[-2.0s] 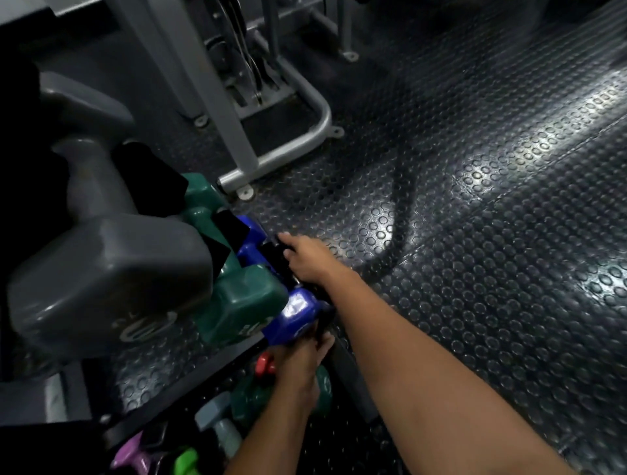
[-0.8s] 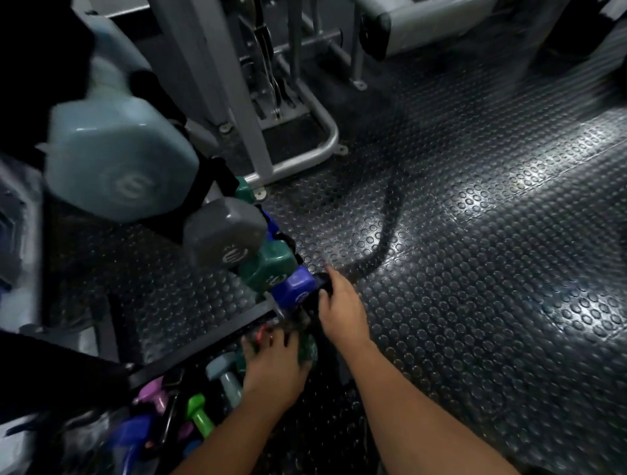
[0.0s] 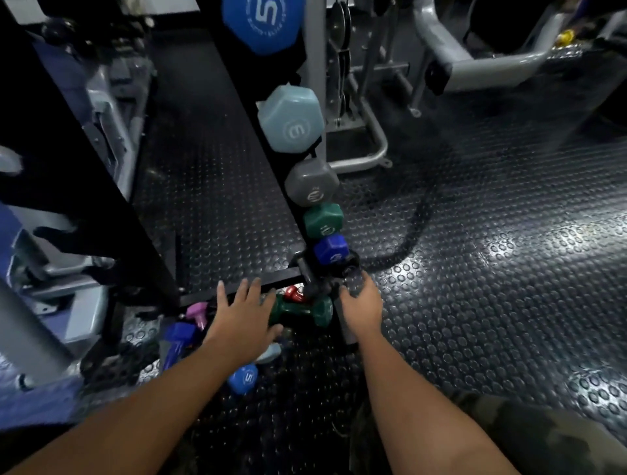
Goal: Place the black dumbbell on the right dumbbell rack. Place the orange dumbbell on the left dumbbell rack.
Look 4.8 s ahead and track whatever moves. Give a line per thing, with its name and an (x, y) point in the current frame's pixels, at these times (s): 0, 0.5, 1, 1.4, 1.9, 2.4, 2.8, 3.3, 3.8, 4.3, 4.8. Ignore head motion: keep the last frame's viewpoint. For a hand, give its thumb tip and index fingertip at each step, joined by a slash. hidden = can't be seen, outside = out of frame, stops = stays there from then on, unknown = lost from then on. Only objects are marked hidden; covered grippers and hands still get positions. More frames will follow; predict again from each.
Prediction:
left hand: (282, 320)/(272, 283) (323, 307)/(310, 276) (327, 287)/(313, 261) (321, 290)/(314, 259) (302, 310)/(295, 272) (261, 338)/(253, 296) (197, 397)/(175, 336) (112, 467)/(77, 401) (115, 466)/(104, 410) (78, 400)/(75, 352) (156, 373)/(123, 347)
right hand: (341, 289)/(355, 276) (337, 269)/(361, 255) (327, 262)/(352, 249) (321, 270)/(343, 259) (315, 286)/(345, 273) (289, 326)/(309, 301) (236, 386)/(256, 333) (161, 456)/(181, 391) (187, 459)/(210, 397) (145, 438)/(165, 385) (168, 381)/(188, 343)

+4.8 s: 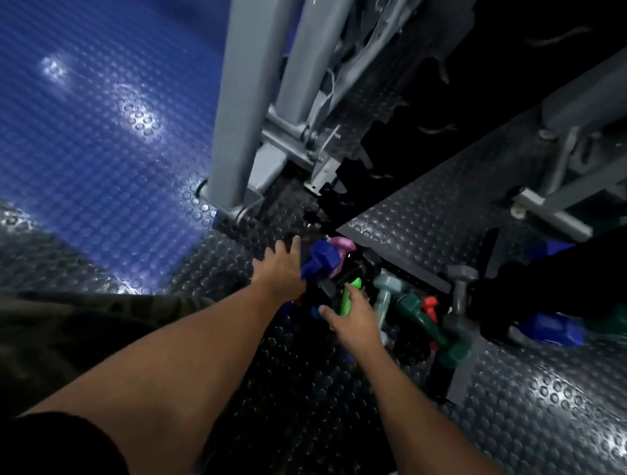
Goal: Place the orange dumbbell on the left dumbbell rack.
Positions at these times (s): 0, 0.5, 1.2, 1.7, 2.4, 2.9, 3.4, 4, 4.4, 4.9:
black dumbbell: (346, 277) (344, 275) (358, 280) (369, 282) (358, 239) stops
dark blue dumbbell: (310, 269) (310, 269) (310, 269) (304, 273) (304, 273) (289, 263) (294, 262) stops
left hand: (305, 282)/(294, 236) (300, 310)/(297, 262) (294, 315)/(297, 260) (290, 319)/(285, 281) (288, 311)/(286, 278) (292, 308)/(277, 280) (288, 308)/(278, 282) (298, 306)/(281, 275) (285, 312)/(275, 267) (298, 287)/(278, 265)
right hand: (320, 306)/(346, 283) (309, 297)/(330, 273) (341, 318)/(345, 289) (352, 337)/(354, 302) (317, 257)/(325, 245) (313, 251)/(308, 225) (326, 260)/(322, 232) (298, 314)/(296, 296) (301, 312)/(294, 296) (308, 305)/(311, 302)

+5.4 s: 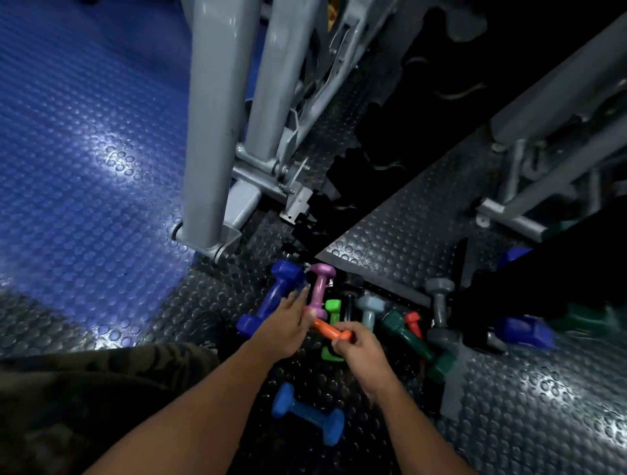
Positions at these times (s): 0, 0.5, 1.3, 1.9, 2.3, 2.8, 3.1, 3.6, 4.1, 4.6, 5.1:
orange dumbbell: (329, 330) (391, 357) outside hidden hidden hidden hidden hidden hidden hidden hidden
left hand: (313, 311)/(305, 288) (356, 323)/(355, 314) (520, 444)/(500, 357) unknown
right hand: (334, 343)/(333, 329) (399, 358)/(400, 334) outside unknown

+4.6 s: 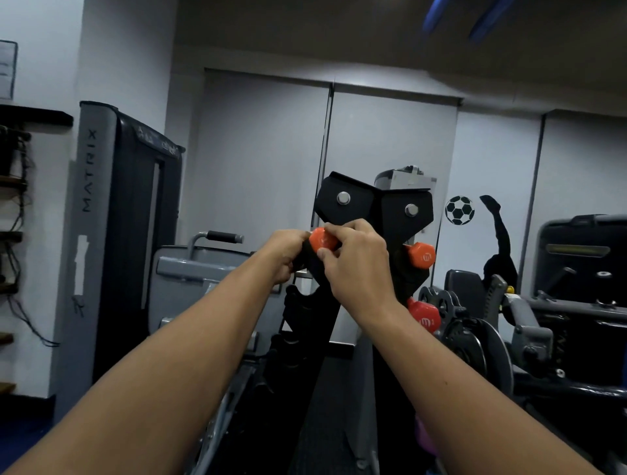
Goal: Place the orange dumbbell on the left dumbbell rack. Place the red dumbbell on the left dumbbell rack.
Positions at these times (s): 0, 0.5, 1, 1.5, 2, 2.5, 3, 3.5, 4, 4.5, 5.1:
left hand: (314, 243)/(319, 247) (311, 238)/(317, 241) (289, 260)/(286, 226) (299, 325)/(308, 261) (314, 443)/(321, 353) outside outside outside outside outside outside
right hand: (322, 245)/(326, 220) (319, 263)/(323, 221) (322, 283)/(328, 238) (334, 316)/(351, 258) (344, 422)/(361, 345) outside outside outside outside outside outside

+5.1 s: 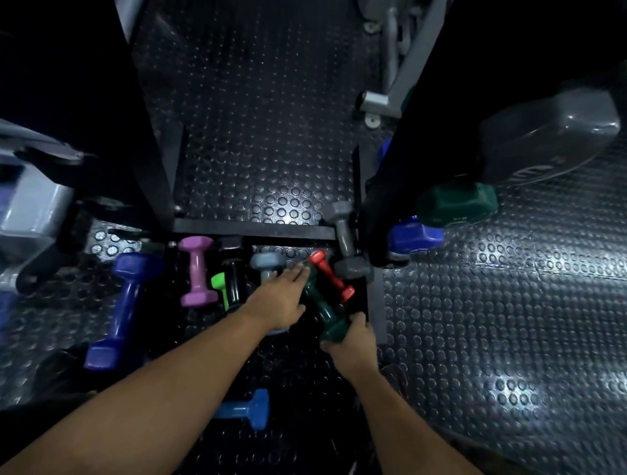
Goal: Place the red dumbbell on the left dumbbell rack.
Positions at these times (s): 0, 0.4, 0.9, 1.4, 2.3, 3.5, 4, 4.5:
dark green dumbbell: (322, 308) (318, 312) (324, 313) (309, 315) stops
left hand: (304, 305)/(305, 263) (312, 311)/(308, 273) (304, 310)/(307, 274) stops
right hand: (322, 347)/(346, 324) (316, 355)/(337, 335) (337, 294)/(354, 287) (343, 297)/(348, 289) (325, 296)/(324, 301) unknown

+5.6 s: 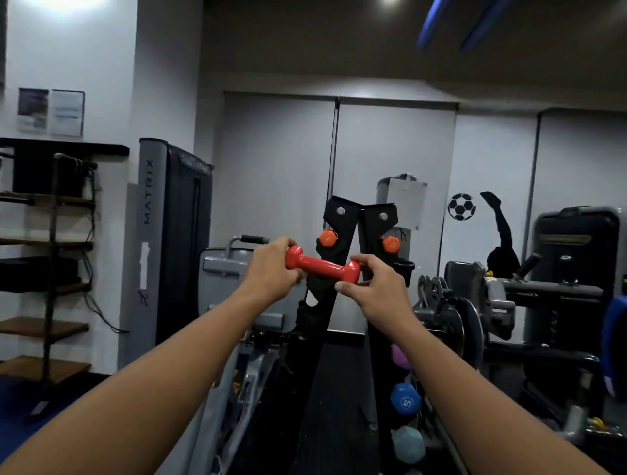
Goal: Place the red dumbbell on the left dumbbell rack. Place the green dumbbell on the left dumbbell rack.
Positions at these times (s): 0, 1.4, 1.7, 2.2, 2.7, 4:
left hand: (303, 275)/(296, 250) (315, 262)/(318, 259) (312, 262)/(314, 257) (306, 276)/(305, 266) (342, 357)/(335, 315) outside
right hand: (337, 284)/(351, 256) (311, 278)/(323, 257) (313, 284)/(324, 260) (329, 310)/(338, 286) (354, 348)/(363, 322) outside

